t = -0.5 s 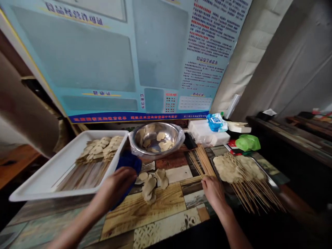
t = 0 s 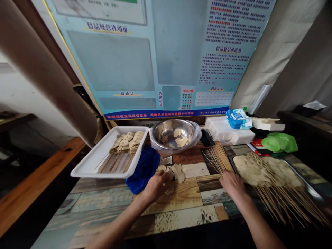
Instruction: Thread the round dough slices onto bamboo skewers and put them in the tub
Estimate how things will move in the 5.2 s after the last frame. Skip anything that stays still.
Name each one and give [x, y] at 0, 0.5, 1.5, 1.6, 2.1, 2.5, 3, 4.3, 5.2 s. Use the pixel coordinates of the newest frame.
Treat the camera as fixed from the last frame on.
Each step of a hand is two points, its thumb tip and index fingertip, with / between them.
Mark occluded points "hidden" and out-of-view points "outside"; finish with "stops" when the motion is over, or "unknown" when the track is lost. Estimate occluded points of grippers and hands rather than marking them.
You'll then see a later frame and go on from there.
bamboo skewer: [213, 178] [181, 188] [179, 194] [179, 193] [180, 195] [181, 195] [175, 200] [175, 199] [183, 197]
round dough slice: hidden [167, 172] [173, 174] [174, 174] [181, 188] [182, 196] [177, 202] [176, 200] [185, 201]
round dough slice: hidden hidden hidden hidden hidden [166, 171] [165, 176] [172, 185] [181, 191]
left hand: [169, 181]/[168, 181] [163, 169]/[163, 170] [169, 175]/[168, 174] [170, 176]/[169, 174] [177, 191]/[175, 181] [163, 179]/[170, 177] [163, 175]/[164, 175] [170, 189]/[171, 181] [165, 171]/[165, 173]
right hand: [222, 177]/[224, 178] [194, 209]/[186, 206] [190, 218]/[183, 211] [190, 217]/[183, 210] [187, 214]/[181, 209] [189, 218]/[184, 214] [184, 224]/[179, 221] [182, 220]/[177, 218] [191, 222]/[186, 220]

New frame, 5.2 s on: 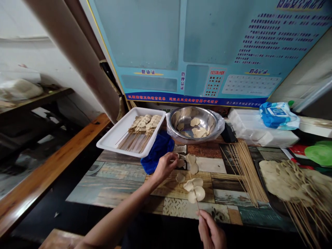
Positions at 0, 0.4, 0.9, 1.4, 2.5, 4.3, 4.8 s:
round dough slice: [180, 162] [185, 166] [186, 168] [188, 168] [188, 180] hidden [194, 178]
left hand: [179, 160]/[178, 162] [183, 164]/[182, 162] [185, 169]/[185, 165] [187, 171]/[185, 168] [193, 190]/[192, 183] [191, 168]/[191, 165] [191, 171]/[189, 164]
right hand: [201, 219]/[195, 213] [198, 217]/[190, 213] [198, 217]/[191, 213] [196, 214]/[190, 209] [199, 219]/[192, 220] unknown

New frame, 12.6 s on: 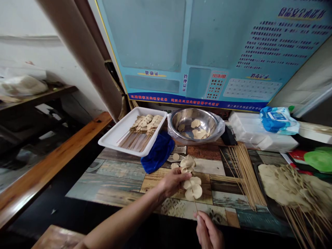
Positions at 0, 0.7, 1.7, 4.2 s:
bamboo skewer: [192, 187] [191, 188] [191, 188] [137, 126]
left hand: [192, 175]/[192, 174] [191, 175]/[192, 176] [194, 186]/[196, 185] [161, 143]/[162, 143]
right hand: [199, 218]/[192, 218] [198, 218]/[190, 220] [196, 215]/[188, 216] [238, 188]/[232, 190]

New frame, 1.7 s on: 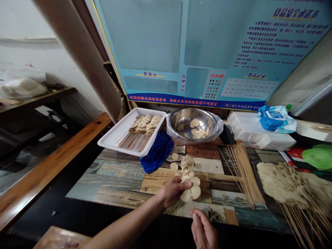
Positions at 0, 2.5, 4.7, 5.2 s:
bamboo skewer: [190, 187] [136, 126] stops
stainless steel bowl: [193, 124] [193, 124] hidden [197, 129]
left hand: [193, 185]/[195, 183] [160, 143]/[160, 143] [200, 142]/[205, 138] [196, 149]/[200, 141]
right hand: [195, 214]/[187, 215] [236, 186]/[231, 188] unknown

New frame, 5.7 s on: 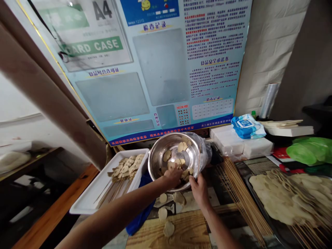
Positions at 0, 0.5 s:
handful of dough slices: [175, 173] [159, 183]
left hand: [179, 183]/[183, 173] [158, 190]/[166, 181]

